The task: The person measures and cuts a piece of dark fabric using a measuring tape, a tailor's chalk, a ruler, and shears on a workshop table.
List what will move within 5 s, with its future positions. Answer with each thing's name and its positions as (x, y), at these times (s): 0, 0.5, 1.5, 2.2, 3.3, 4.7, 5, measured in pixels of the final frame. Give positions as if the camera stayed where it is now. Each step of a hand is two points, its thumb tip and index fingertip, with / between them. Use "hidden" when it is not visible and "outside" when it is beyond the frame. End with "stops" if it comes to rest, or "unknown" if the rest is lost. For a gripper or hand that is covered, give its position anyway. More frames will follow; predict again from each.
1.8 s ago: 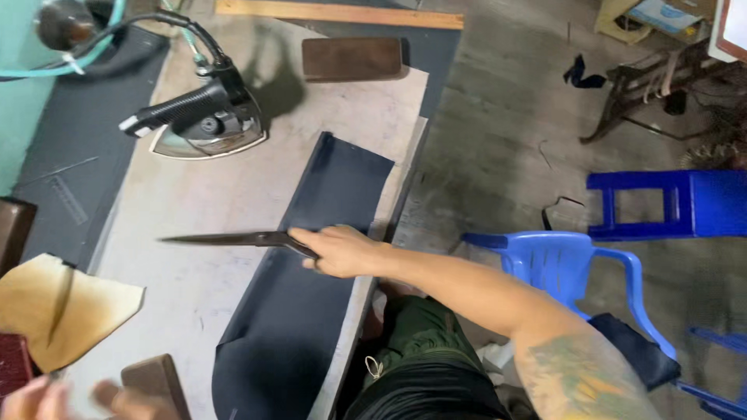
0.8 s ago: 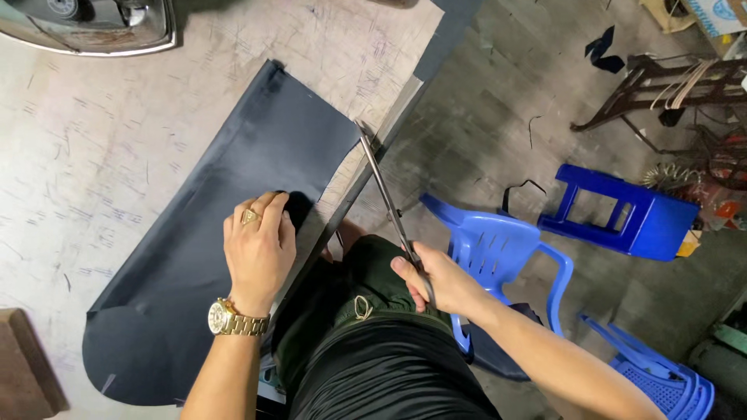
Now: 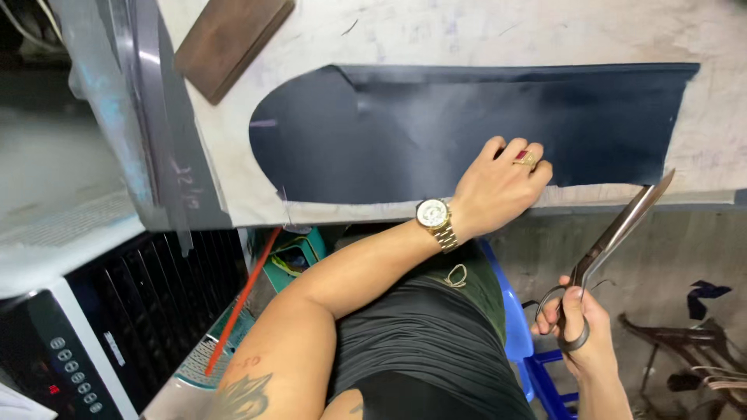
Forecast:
large metal tailor's shears: (595, 257) (588, 261) (591, 266) (576, 257) outside outside outside
dark navy fabric piece: (467, 128) (443, 133) (453, 136) (489, 137) (505, 128) (475, 126) (468, 145)
left hand: (525, 167)/(529, 178) (506, 168)/(508, 173) (535, 173)/(553, 164) (554, 170)/(580, 162) (479, 105)/(477, 76) (374, 142)/(337, 133) (383, 151)/(363, 155)
right hand: (571, 285)/(555, 284) (577, 286)/(557, 283) (573, 290)/(546, 290) (553, 282)/(539, 278) (729, 134)/outside (685, 171)/(681, 158) (642, 200)/(653, 182)

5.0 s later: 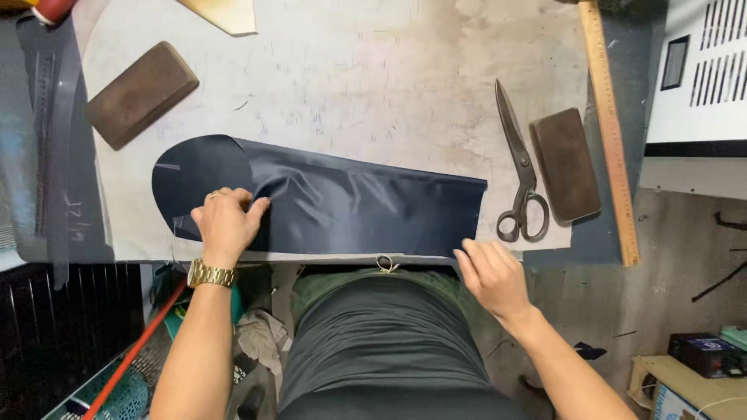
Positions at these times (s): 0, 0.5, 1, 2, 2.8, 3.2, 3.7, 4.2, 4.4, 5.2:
dark navy fabric piece: (327, 204) (256, 93) (311, 127) (281, 126) (279, 126) (281, 131) (288, 133) (288, 128) (283, 153) (283, 153)
long wooden ruler: (609, 131) (609, 131) (609, 131) (609, 131) (609, 131) (609, 131) (609, 131) (609, 131) (607, 120) (373, 113)
left hand: (268, 203)/(252, 205) outside/(69, 33) (198, 186)/(189, 172) (391, 96)/(407, 82) (334, 73)/(334, 62) (312, 176)/(311, 157) (324, 56)/(321, 35) (296, 149)/(296, 134) (272, 155)/(278, 145) (428, 202)/(420, 151)
right hand: (453, 257)/(458, 243) (428, 93)/(418, 85) (411, 195)/(396, 185) (374, 226)/(379, 213) (407, 158)/(410, 141) (416, 138)/(422, 126) (416, 137)/(424, 128) (434, 137)/(438, 131) (618, 175)/(633, 168) (480, 234)/(470, 224)

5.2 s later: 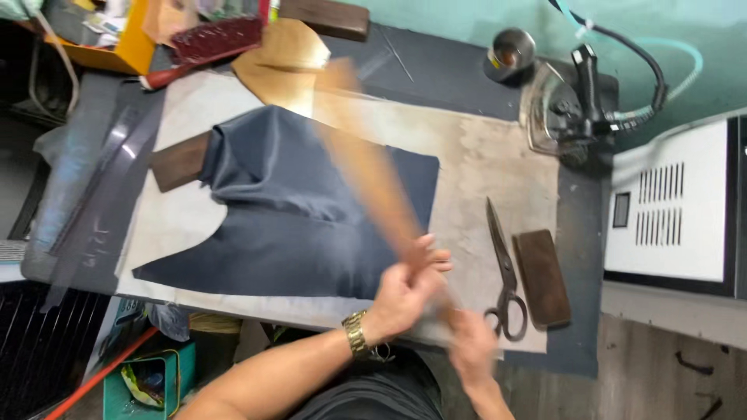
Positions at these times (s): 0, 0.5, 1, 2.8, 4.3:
long wooden ruler: (385, 204) (126, 191) (105, 206) (122, 197) (414, 223)
pink tailor's chalk: hidden (118, 19) hidden outside (453, 296)
left hand: (434, 280)/(430, 239) (121, 259)/(133, 254) (96, 262)/(112, 255) (117, 253)/(133, 251) (415, 321)/(417, 287)
right hand: (468, 323)/(459, 312) (163, 32)/(167, 32) (179, 36)/(172, 17) outside (448, 298)/(449, 296)

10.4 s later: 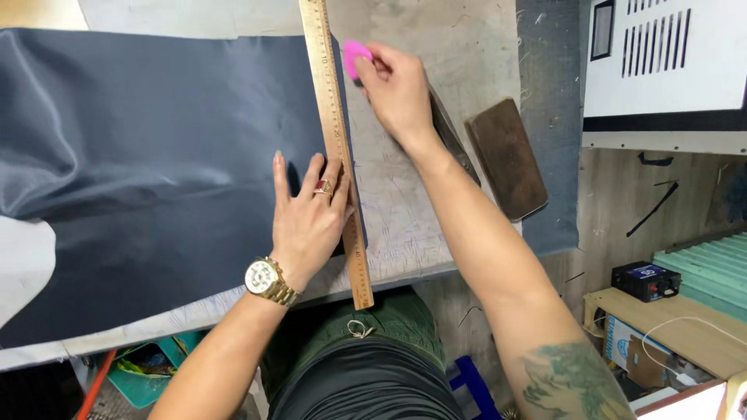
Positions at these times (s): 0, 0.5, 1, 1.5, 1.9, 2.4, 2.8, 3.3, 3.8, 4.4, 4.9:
large metal tailor's shears: (453, 138) (453, 138) (453, 138) (453, 138) (472, 176) (452, 267) (403, 371) (385, 333) (378, 345) (376, 349) (376, 340)
dark navy fabric piece: (169, 175) (169, 175) (169, 175) (169, 175) (169, 175) (169, 175) (169, 175) (200, 182) (201, 218) (195, 225) (202, 225)
long wooden ruler: (336, 140) (344, 142) (341, 137) (352, 144) (409, 150) stops
pink tailor's chalk: (356, 58) (339, 26) (363, 176) (429, 246) stops
left hand: (350, 199)/(344, 172) (341, 198)/(344, 172) (351, 207)/(348, 177) (378, 222)/(377, 186) (290, 238)/(293, 222) (291, 246)/(291, 235) (327, 266)/(328, 259) (354, 259)/(358, 256) (351, 263)/(360, 263) stops
right hand: (358, 59)/(349, 48) (336, 19)/(332, 30) (361, 185)/(360, 181) (429, 256)/(431, 247) (461, 226)/(467, 207) (443, 286)/(455, 310) (423, 382)/(414, 402) (387, 356)/(380, 353) (370, 357)/(376, 359) (365, 360)/(372, 361) (366, 355)/(376, 352)

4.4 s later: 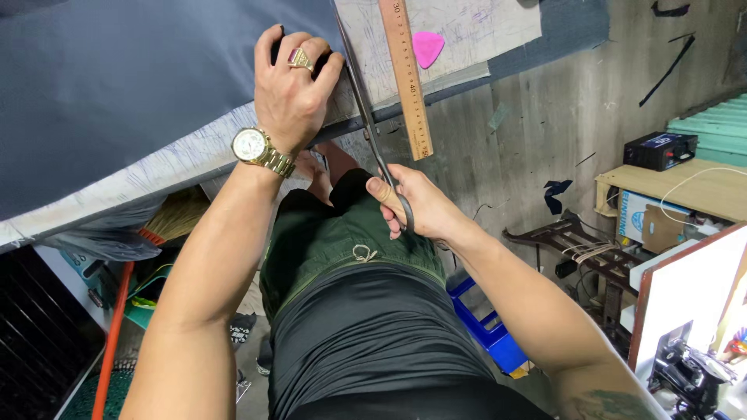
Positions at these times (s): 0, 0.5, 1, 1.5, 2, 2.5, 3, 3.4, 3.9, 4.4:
large metal tailor's shears: (370, 128) (370, 125) (361, 98) (351, 72) (348, 54) (341, 37) (339, 30) outside outside outside
dark navy fabric piece: (128, 70) (137, 68) (121, 6) (106, 5) outside outside outside outside stops
left hand: (321, 58)/(335, 58) (323, 56)/(336, 57) (333, 53)/(337, 53) (331, 57)/(334, 52) (325, 48)/(328, 44) (323, 46)/(326, 42) (321, 46)/(325, 41) (308, 36)/(309, 33) (306, 36)/(307, 35) (286, 27)/(287, 27)
right hand: (365, 183)/(375, 194) (366, 182)/(378, 186) (357, 150)/(363, 156) (352, 142)/(358, 146) (357, 124)/(355, 141) (337, 104)/(347, 116) (339, 101)/(347, 117) (328, 65)/(334, 87) (320, 60)/(331, 82) (303, 10)/(318, 43)

